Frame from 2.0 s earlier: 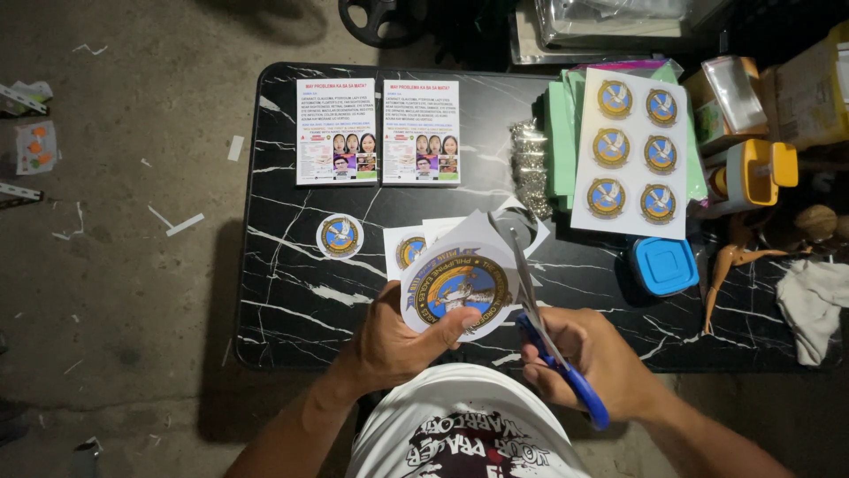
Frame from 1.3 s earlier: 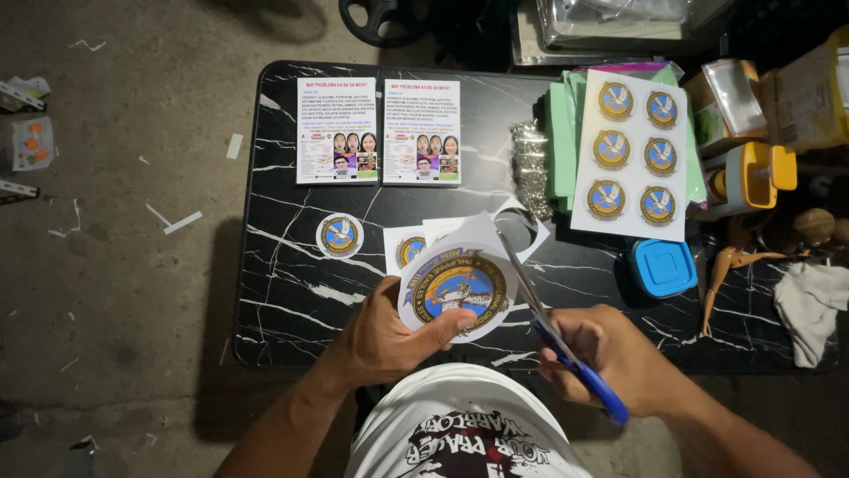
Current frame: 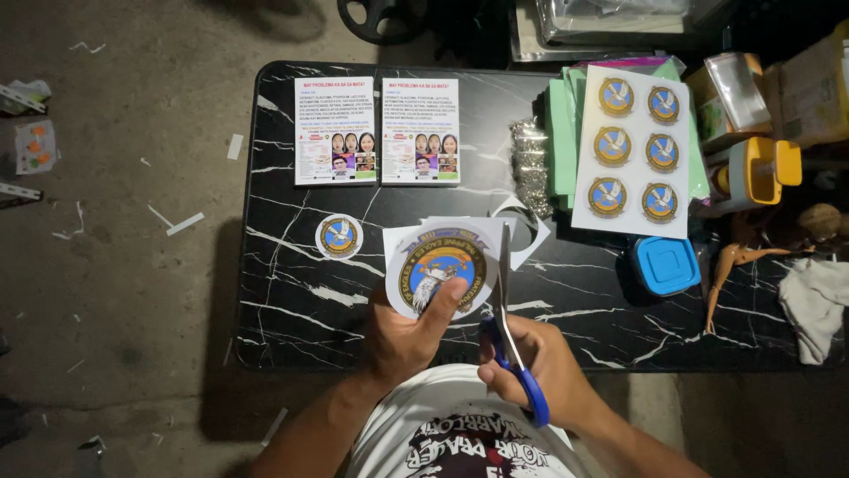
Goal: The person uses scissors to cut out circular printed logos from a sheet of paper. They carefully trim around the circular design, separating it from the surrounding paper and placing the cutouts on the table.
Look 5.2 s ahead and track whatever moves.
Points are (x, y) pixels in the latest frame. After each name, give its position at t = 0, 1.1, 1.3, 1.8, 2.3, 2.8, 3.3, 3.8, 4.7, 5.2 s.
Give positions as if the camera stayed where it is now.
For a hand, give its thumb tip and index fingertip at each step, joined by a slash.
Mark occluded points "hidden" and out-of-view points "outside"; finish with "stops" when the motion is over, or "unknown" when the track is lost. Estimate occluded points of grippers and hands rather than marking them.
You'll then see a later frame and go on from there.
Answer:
blue-handled scissors: (504, 329) (516, 329) (521, 329) (534, 329) (545, 331) (537, 324) (545, 325) (558, 327) (557, 324) (515, 327)
round eagle logo paper: (442, 274) (442, 278) (442, 278) (442, 282) (443, 286) (459, 297) (460, 297) (459, 304) (463, 288) (454, 278)
left hand: (459, 286)/(460, 266) (460, 295)/(461, 272) (459, 296)/(460, 273) (459, 303)/(459, 279) (459, 306)/(461, 279) (474, 320)/(480, 299) (473, 321)/(477, 298) (471, 325)/(474, 310) (464, 340)/(464, 271) (472, 297)/(476, 284)
right hand: (479, 372)/(488, 366) (501, 369)/(511, 363) (510, 370)/(520, 364) (531, 381)/(540, 370) (544, 386)/(560, 369) (526, 382)/(541, 363) (542, 372)/(550, 362) (559, 365)/(584, 364) (552, 375)/(567, 371) (496, 371)/(498, 359)

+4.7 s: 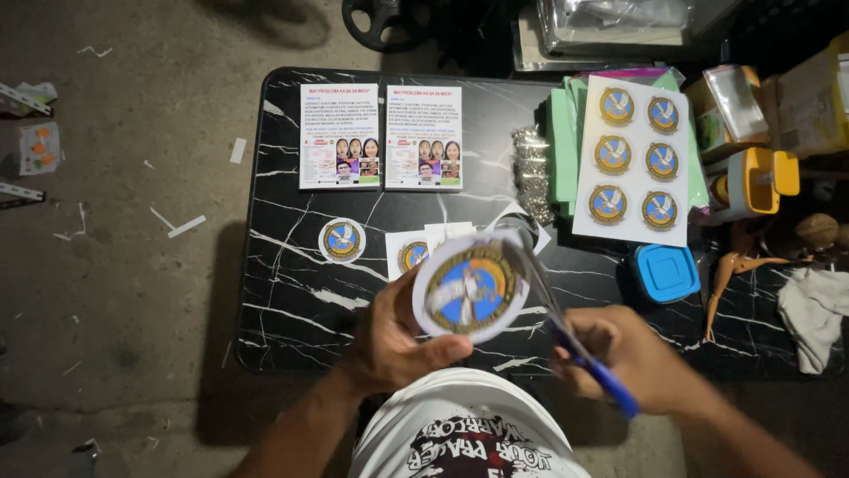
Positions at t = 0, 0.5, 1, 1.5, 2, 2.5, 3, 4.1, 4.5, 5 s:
blue-handled scissors: (560, 327) (518, 329) (526, 330) (529, 332) (542, 335) (555, 335) (574, 324) (554, 264) (500, 264) (510, 284)
round eagle logo paper: (470, 289) (467, 279) (469, 281) (468, 282) (471, 286) (476, 285) (505, 267) (506, 247) (423, 254) (335, 235)
thin white paper border scrap: hidden hidden hidden hidden (495, 217) (495, 220) (519, 213) (501, 213) (492, 216) (492, 216)
left hand: (470, 340)/(471, 273) (477, 298)/(480, 285) (478, 306)/(482, 299) (476, 308)/(479, 294) (476, 308)/(478, 298) (479, 310)/(482, 298) (500, 295)/(501, 275) (505, 263)/(499, 263) (417, 271)/(414, 256) (325, 244)/(307, 222)
right hand: (556, 378)/(570, 374) (500, 373)/(501, 361) (508, 370)/(517, 361) (515, 374)/(522, 367) (534, 377)/(543, 370) (556, 384)/(568, 372) (575, 378)/(588, 364) (534, 278)/(529, 276) (481, 281)/(480, 280) (495, 303)/(499, 301)

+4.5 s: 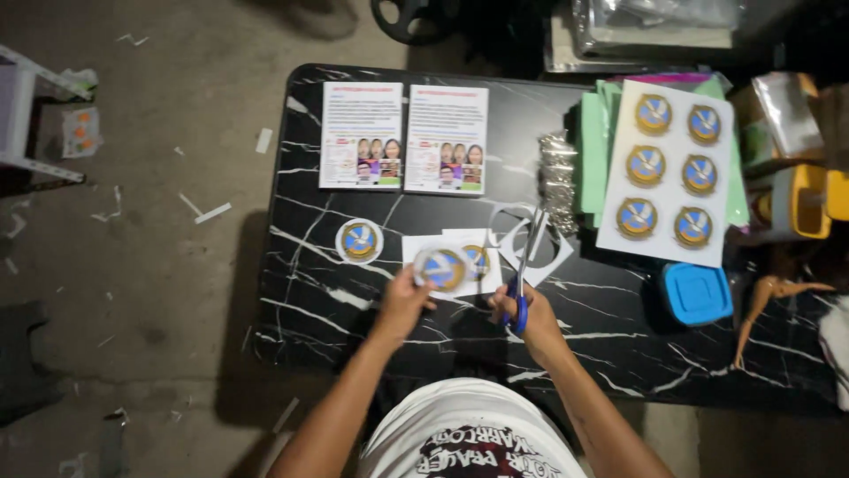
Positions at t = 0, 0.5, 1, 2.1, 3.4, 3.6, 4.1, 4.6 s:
blue-handled scissors: (520, 281) (530, 300) (509, 297) (490, 302) (554, 285) (541, 281) (517, 275) (518, 270)
round eagle logo paper: (442, 268) (355, 241) stops
white paper scrap with round hole: (539, 251) (539, 251) (539, 251) (539, 251) (595, 283) (594, 291) stops
thin white paper border scrap: (512, 227) (512, 227) (512, 227) (512, 227) (569, 248) (570, 257) stops
left hand: (435, 282)/(433, 266) (345, 247)/(329, 225) (454, 274)/(448, 243) (452, 268)/(444, 244) (462, 294)/(455, 265) (454, 294)/(444, 273) (457, 293)/(444, 271) (463, 272)/(456, 256)
right hand: (499, 298)/(498, 296) (513, 319)/(517, 317) (501, 320)/(514, 307) (489, 322)/(500, 296) (544, 299)/(558, 282) (519, 291)/(523, 282) (499, 284)/(506, 278) (501, 281)/(510, 275)

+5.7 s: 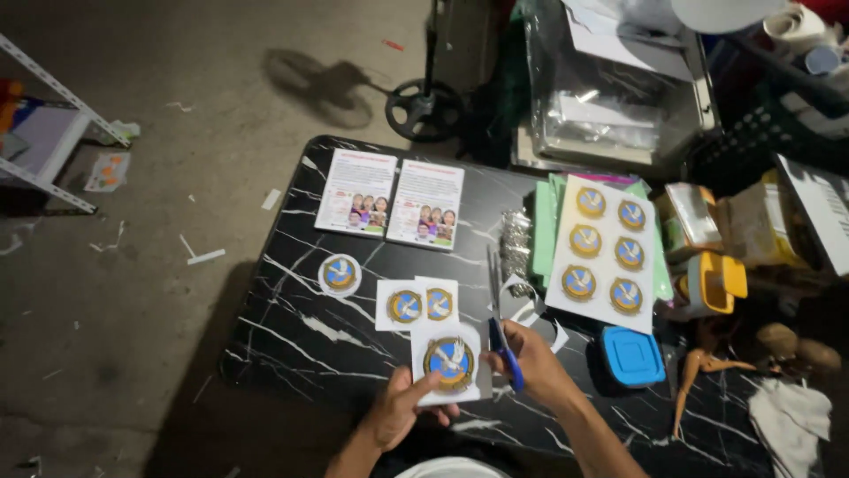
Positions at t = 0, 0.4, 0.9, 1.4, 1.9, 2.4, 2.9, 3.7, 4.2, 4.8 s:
blue-handled scissors: (499, 332) (487, 349) (428, 379) (442, 369) (466, 371) (463, 369) (463, 364) (471, 372) (477, 373) (486, 373)
square paper with eagle logo: (448, 364) (390, 313) (373, 295) (388, 289) (420, 307) (417, 306) (409, 298) (411, 303) stops
left hand: (436, 372)/(451, 368) (407, 338)/(416, 332) (399, 329)/(407, 320) (413, 326)/(417, 312) (438, 341)/(441, 330) (437, 342)/(442, 330) (430, 335)/(434, 318) (431, 340)/(436, 324) (430, 343)/(432, 326) (426, 345)/(430, 330)
right hand: (482, 357)/(484, 347) (460, 371)/(470, 358) (393, 418)/(405, 394) (412, 403)/(422, 393) (439, 412)/(446, 395) (436, 405)/(443, 390) (443, 398)/(445, 392) (452, 407)/(456, 400) (466, 413)/(469, 405) (480, 422)/(484, 413)

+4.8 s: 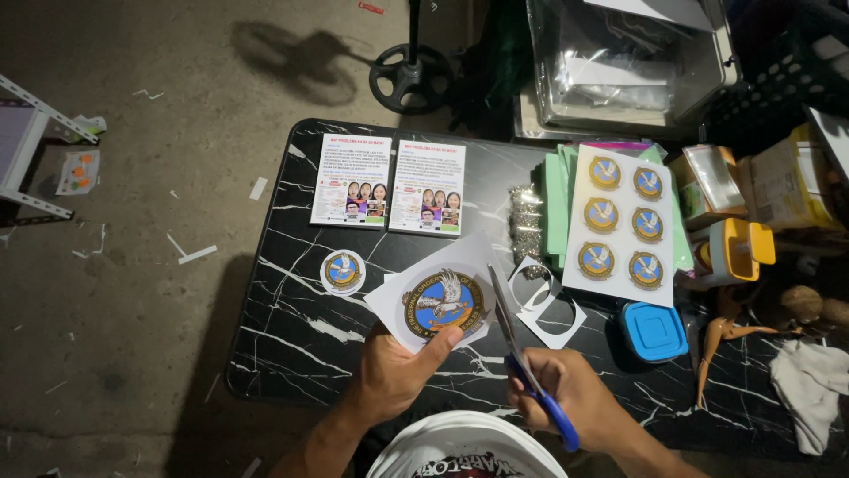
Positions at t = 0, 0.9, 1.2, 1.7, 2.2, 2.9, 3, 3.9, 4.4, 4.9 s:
blue-handled scissors: (517, 356) (533, 352) (492, 359) (489, 346) (491, 344) (504, 351) (504, 350) (526, 351) (536, 351) (483, 359)
left hand: (455, 335)/(457, 317) (453, 340)/(457, 320) (466, 362)/(455, 316) (458, 321)/(458, 305) (461, 321)/(463, 306) (457, 329)/(459, 312) (458, 331)/(459, 316) (458, 339)/(457, 317) (455, 343)/(455, 319) (447, 317)/(448, 311)
right hand: (516, 407)/(519, 397) (540, 415)/(545, 394) (481, 403)/(482, 400) (472, 391)/(473, 379) (474, 385)/(478, 376) (491, 392)/(498, 385) (495, 395)/(499, 386) (529, 404)/(539, 392) (544, 406)/(549, 394) (465, 399)/(472, 392)

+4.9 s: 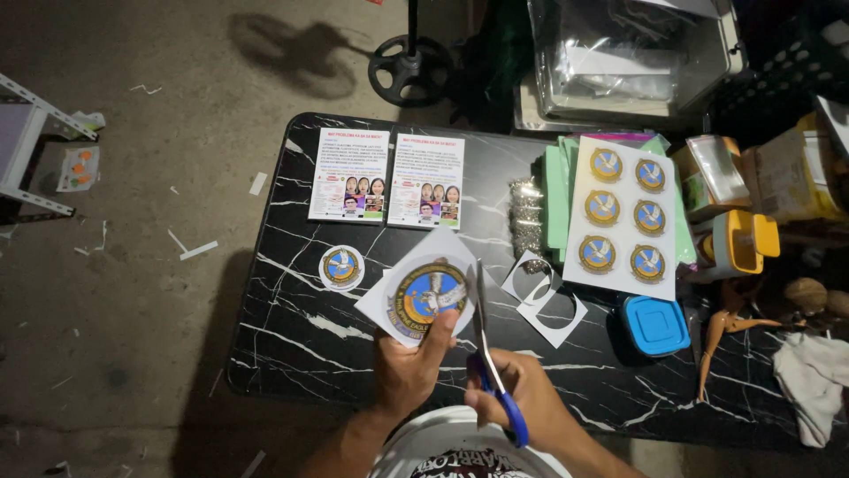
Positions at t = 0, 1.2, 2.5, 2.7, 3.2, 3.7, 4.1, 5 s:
blue-handled scissors: (486, 358) (507, 348) (542, 349) (529, 350) (490, 351) (495, 346) (504, 349) (523, 347)
square paper with eagle logo: (427, 296) (439, 302) (447, 311) (447, 307) (437, 300) (441, 301) (440, 302) (443, 309)
left hand: (448, 316)/(450, 309) (460, 328)/(459, 315) (462, 343)/(459, 326) (464, 349)/(462, 327) (459, 318)/(456, 310) (463, 323)/(460, 309) (460, 325)/(459, 312) (462, 333)/(459, 321)
right hand: (467, 398)/(475, 391) (499, 390)/(505, 383) (546, 404)/(559, 388) (533, 410)/(542, 392) (472, 396)/(477, 388) (481, 389)/(484, 377) (495, 391)/(499, 382) (533, 399)/(537, 384)

